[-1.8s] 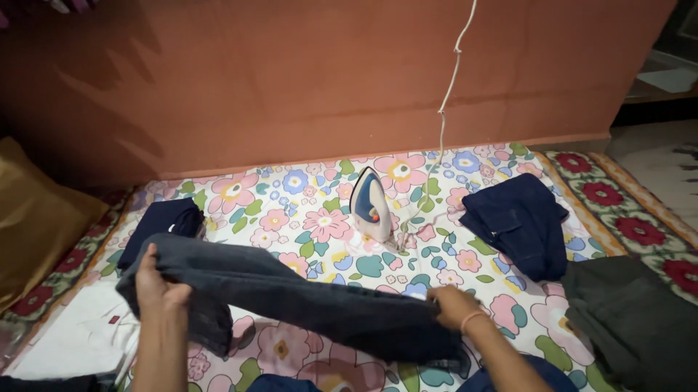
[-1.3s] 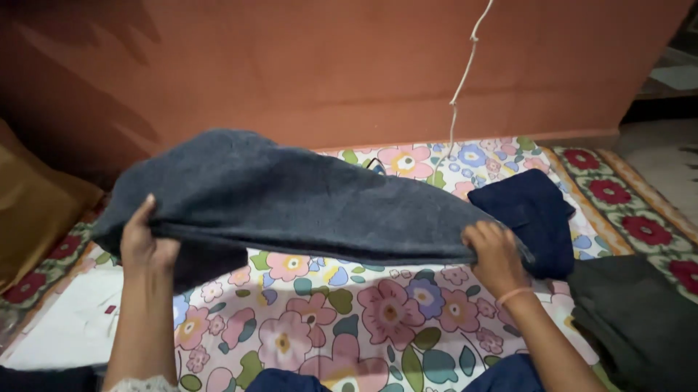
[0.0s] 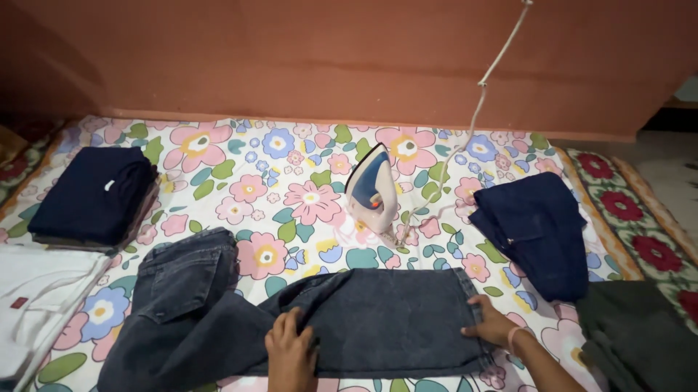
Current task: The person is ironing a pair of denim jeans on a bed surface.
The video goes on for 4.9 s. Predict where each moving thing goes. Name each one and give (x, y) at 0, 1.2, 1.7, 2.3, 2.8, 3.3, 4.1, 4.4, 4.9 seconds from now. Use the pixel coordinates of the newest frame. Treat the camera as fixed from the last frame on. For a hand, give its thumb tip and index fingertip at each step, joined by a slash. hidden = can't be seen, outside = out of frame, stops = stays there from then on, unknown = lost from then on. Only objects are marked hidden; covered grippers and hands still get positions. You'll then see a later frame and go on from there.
dark grey denim jeans: (294, 327) (313, 330) (322, 342) (321, 315) (331, 320) (317, 323) (320, 329) (325, 327) (315, 330)
left hand: (318, 351)/(313, 326) (276, 300)/(274, 296) (240, 280)/(238, 273) (155, 229)/(158, 209) (234, 316)/(207, 295) (122, 297)/(147, 291) (190, 328)/(140, 343) (331, 376)/(324, 333) (337, 382)/(332, 363)
right hand: (462, 332)/(468, 303) (361, 343)/(387, 318) (381, 357)/(394, 328) (378, 345)/(392, 320) (382, 346)/(395, 321) (380, 350)/(393, 323) (374, 349)/(389, 317) (375, 351)/(391, 318) (450, 374)/(449, 347)

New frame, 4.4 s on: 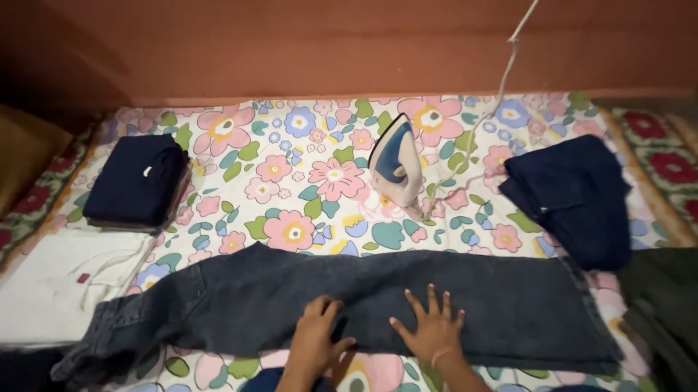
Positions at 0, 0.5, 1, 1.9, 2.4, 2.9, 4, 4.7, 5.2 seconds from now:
dark grey denim jeans: (344, 299) (334, 303) (330, 301) (315, 297) (305, 307) (310, 300) (308, 296) (292, 288) (290, 280)
left hand: (350, 344)/(341, 305) (357, 351)/(352, 333) (345, 340)/(352, 320) (333, 325)/(332, 304) (218, 272)/(191, 259) (285, 266)/(293, 255) (278, 252)/(280, 244) (321, 364)/(298, 303) (359, 321)/(349, 299)
right hand: (393, 322)/(409, 291) (469, 344)/(469, 319) (471, 364)/(452, 316) (376, 371)/(350, 336) (412, 344)/(404, 325) (413, 358)/(400, 329) (426, 372)/(393, 344) (400, 331)/(396, 315) (401, 327)/(391, 296)

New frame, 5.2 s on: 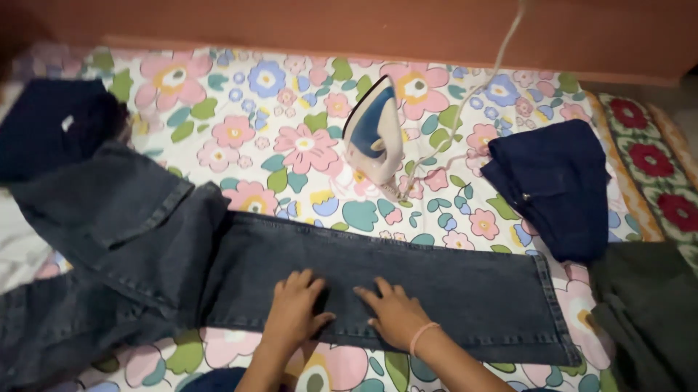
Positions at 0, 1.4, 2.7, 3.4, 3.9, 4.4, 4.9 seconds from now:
dark grey denim jeans: (251, 270) (250, 255) (251, 255) (259, 257) (262, 254) (264, 264) (259, 267)
white and blue electric iron: (373, 133) (373, 133) (417, 256) (498, 285) (502, 280) (495, 287) (490, 295)
left hand: (328, 318)/(318, 292) (347, 316)/(320, 247) (347, 319)/(298, 247) (345, 314)/(309, 257) (326, 323)/(328, 298) (325, 349)/(336, 313) (336, 357)/(338, 313)
right hand: (372, 326)/(364, 291) (365, 299)/(357, 258) (410, 253)/(412, 229) (492, 287)/(486, 262) (491, 281)/(487, 249) (495, 281)/(481, 258) (485, 292)/(476, 266)

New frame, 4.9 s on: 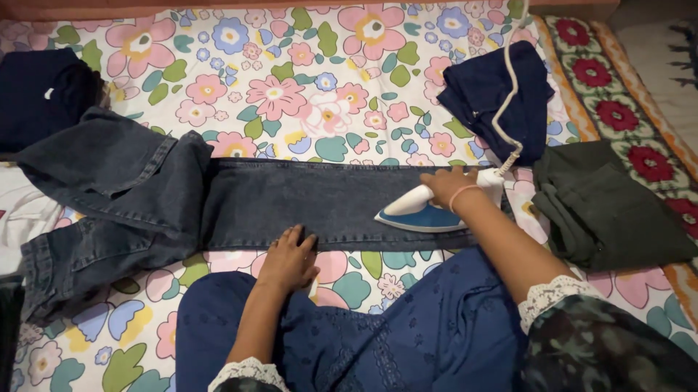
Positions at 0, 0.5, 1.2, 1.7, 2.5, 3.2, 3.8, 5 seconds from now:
white and blue electric iron: (436, 207) (418, 215) (437, 202) (423, 200) (404, 183) (456, 186) (456, 185) (443, 218)
left hand: (314, 271)/(313, 237) (320, 284)/(309, 236) (317, 309)/(315, 232) (313, 266)/(310, 231) (319, 300)/(307, 229) (327, 299)/(313, 224) (325, 296)/(313, 225) (322, 297)/(310, 223)
right hand: (433, 206)/(426, 186) (403, 217)/(409, 197) (419, 191)/(428, 176) (402, 198)/(417, 182) (387, 183)/(398, 165) (443, 179)/(451, 165) (440, 184)/(451, 166) (450, 222)/(448, 210)

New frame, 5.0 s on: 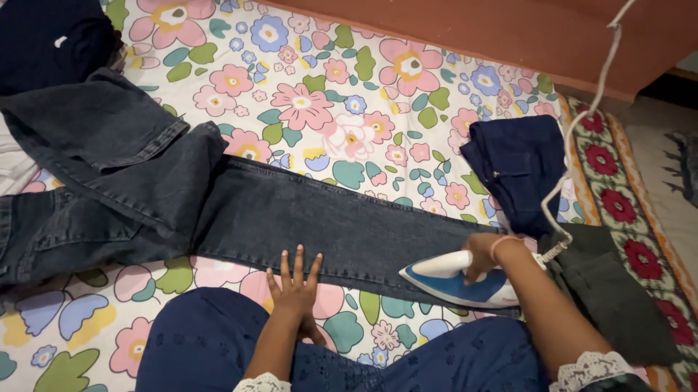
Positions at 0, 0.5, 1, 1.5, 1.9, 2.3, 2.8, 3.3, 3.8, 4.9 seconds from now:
dark grey denim jeans: (242, 209) (244, 211) (247, 212) (251, 213) (252, 214) (251, 216) (254, 215) (255, 216) (253, 221) (249, 217)
white and blue electric iron: (464, 279) (453, 283) (449, 283) (433, 281) (440, 278) (424, 273) (413, 264) (398, 246) (405, 237) (471, 250)
left hand: (318, 341)/(318, 254) (318, 344)/(319, 255) (320, 338)/(321, 254) (325, 347)/(321, 255) (327, 346)/(322, 255) (328, 348)/(321, 256) (323, 336)/(322, 256) (327, 347)/(323, 259) (324, 314)/(325, 260) (324, 349)/(321, 259)
right hand: (470, 285)/(467, 269) (458, 289)/(456, 274) (448, 284)/(457, 273) (429, 282)/(437, 270) (443, 278)/(448, 266) (447, 278)/(440, 261) (418, 255)/(415, 241) (398, 233)/(403, 218) (406, 222)/(413, 207) (486, 237)/(480, 228)

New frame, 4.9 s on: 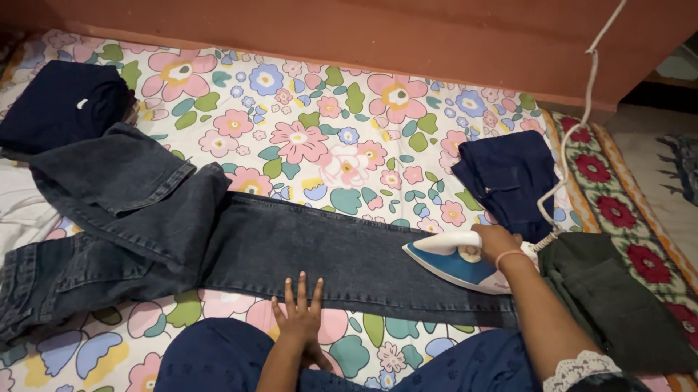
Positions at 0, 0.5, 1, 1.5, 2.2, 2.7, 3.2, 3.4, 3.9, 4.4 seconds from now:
white and blue electric iron: (465, 261) (463, 291) (422, 294) (416, 295) (398, 285) (359, 283) (312, 275) (292, 269) (273, 258) (318, 258)
left hand: (326, 368)/(318, 280) (326, 371)/(318, 280) (319, 332)/(322, 277) (271, 318)/(274, 280) (217, 242)/(223, 235) (194, 256)/(203, 242) (173, 263)/(194, 246) (171, 263)/(193, 246) (169, 263)/(185, 247) (176, 254)/(196, 239)
right hand: (476, 247)/(471, 239) (476, 286)/(471, 271) (431, 296)/(427, 280) (422, 292)/(422, 276) (390, 290)/(402, 270) (340, 290)/(359, 270) (290, 276)/(312, 257) (266, 269)/(292, 249) (246, 257)/(270, 237) (294, 250)/(319, 234)

